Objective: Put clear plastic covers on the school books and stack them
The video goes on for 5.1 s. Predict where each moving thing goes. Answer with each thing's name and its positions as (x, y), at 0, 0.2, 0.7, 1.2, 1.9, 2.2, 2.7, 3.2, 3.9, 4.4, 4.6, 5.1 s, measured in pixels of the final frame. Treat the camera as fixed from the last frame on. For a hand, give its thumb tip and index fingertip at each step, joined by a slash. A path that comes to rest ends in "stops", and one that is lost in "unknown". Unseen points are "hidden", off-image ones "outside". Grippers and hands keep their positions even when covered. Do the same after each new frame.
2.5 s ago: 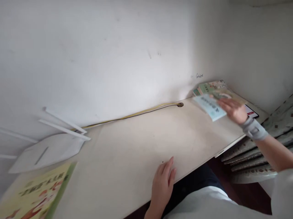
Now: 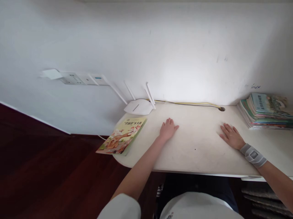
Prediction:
yellow illustrated book: (123, 136) (123, 136) (123, 136) (123, 136) (123, 136) (123, 136) (124, 148) (166, 124) (193, 132) (193, 132) (193, 133) (198, 131)
clear plastic book cover: (168, 125) (174, 124) (205, 111) (202, 139) (205, 139) (208, 135) stops
left hand: (177, 126)/(174, 121) (178, 128)/(178, 130) (193, 127)/(197, 124) (178, 142)/(177, 135) (193, 148)/(186, 137) (152, 132)/(142, 126) (138, 169)/(130, 151) (151, 135)/(151, 128) (184, 140)/(181, 134) (184, 142)/(177, 136) (184, 142)/(178, 136) (202, 139)/(195, 123)
right hand: (221, 134)/(221, 126) (221, 135)/(220, 127) (211, 140)/(224, 127) (209, 158)/(208, 143) (211, 147)/(207, 138) (217, 144)/(215, 134) (219, 149)/(219, 139) (218, 148)/(217, 139) (217, 148)/(217, 139) (202, 156)/(203, 142) (203, 155)/(203, 142) (204, 154)/(203, 142)

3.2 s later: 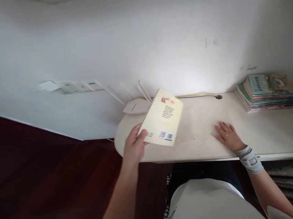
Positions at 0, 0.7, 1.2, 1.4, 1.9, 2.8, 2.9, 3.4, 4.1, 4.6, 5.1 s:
yellow illustrated book: (162, 118) (190, 123) (190, 123) (191, 124) (192, 121) (193, 121) (194, 121) (196, 122) (196, 122) (196, 122) (198, 123)
left hand: (146, 130)/(146, 124) (182, 131)/(179, 126) (183, 134)/(176, 129) (183, 133)/(177, 129) (198, 128)/(189, 114) (216, 130)/(220, 128) (216, 131)/(221, 128) (216, 132)/(221, 129) (218, 134)/(222, 129) (219, 133)/(222, 128) (221, 133)/(224, 128)
right hand: (217, 135)/(216, 127) (216, 135)/(216, 127) (201, 144)/(201, 131) (202, 143)/(201, 132) (203, 142)/(201, 131) (223, 132)/(223, 123) (225, 131)/(224, 123) (226, 130)/(224, 122) (226, 130)/(225, 122) (226, 131)/(224, 124) (229, 130)/(226, 122)

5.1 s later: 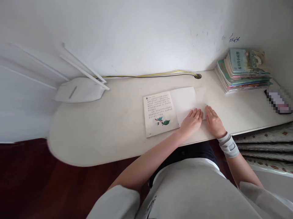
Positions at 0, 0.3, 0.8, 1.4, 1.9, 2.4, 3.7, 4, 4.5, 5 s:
yellow illustrated book: (173, 111) (173, 116) (172, 115) (175, 113) (178, 112) (176, 113) (185, 112) (185, 112) (186, 113) (196, 106)
clear plastic book cover: (185, 108) (185, 109) (183, 109) (180, 111) (179, 112) (175, 113) stops
left hand: (198, 120)/(201, 114) (198, 126)/(202, 120) (192, 125)/(196, 120) (194, 124)/(199, 120) (168, 122)/(158, 108) (162, 125)/(148, 111) (168, 128)/(158, 113) (165, 125)/(157, 113) (151, 116)/(154, 114) (185, 106)/(193, 106)
right hand: (207, 116)/(204, 107) (206, 116)/(204, 107) (204, 117)/(203, 109) (202, 118)/(202, 111) (195, 118)/(193, 110) (179, 137)/(174, 114) (188, 133)/(186, 112) (188, 133)/(186, 112) (183, 130)/(186, 113) unknown

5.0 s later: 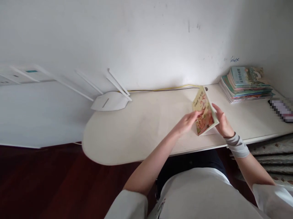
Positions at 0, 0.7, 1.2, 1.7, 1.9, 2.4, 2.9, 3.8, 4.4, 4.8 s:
yellow illustrated book: (205, 112) (206, 117) (208, 117) (208, 117) (208, 115) (204, 116) (204, 116) (204, 118) stops
clear plastic book cover: (184, 119) (184, 119) (184, 119) (184, 119) (184, 119) (184, 119) (184, 119) (177, 120) stops
left hand: (196, 112)/(202, 112) (200, 129)/(195, 119) (198, 128)/(193, 119) (199, 131)/(194, 119) (200, 131)/(194, 119) (195, 131)/(191, 119) (186, 135)/(180, 122) (185, 132)/(179, 122) stops

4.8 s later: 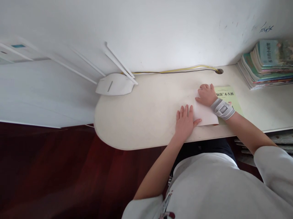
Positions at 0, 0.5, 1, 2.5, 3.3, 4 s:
clear plastic book cover: (188, 106) (188, 107) hidden (193, 108) stops
right hand: (197, 97)/(199, 93) (198, 98)/(199, 94) (197, 98)/(199, 97) (207, 106)/(206, 93) (205, 111)/(203, 97) (205, 110)/(203, 96)

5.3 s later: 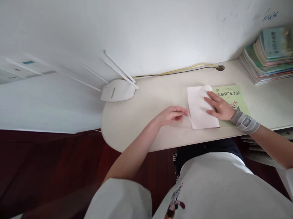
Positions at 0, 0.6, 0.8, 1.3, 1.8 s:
left hand: (183, 113)/(189, 113) (184, 124)/(193, 128) (185, 124)/(192, 129) (182, 125)/(189, 123) (182, 135)/(188, 132)
right hand: (207, 112)/(203, 98) (206, 118)/(201, 103) (206, 118)/(201, 103) (205, 120)/(201, 105) (205, 120)/(200, 107)

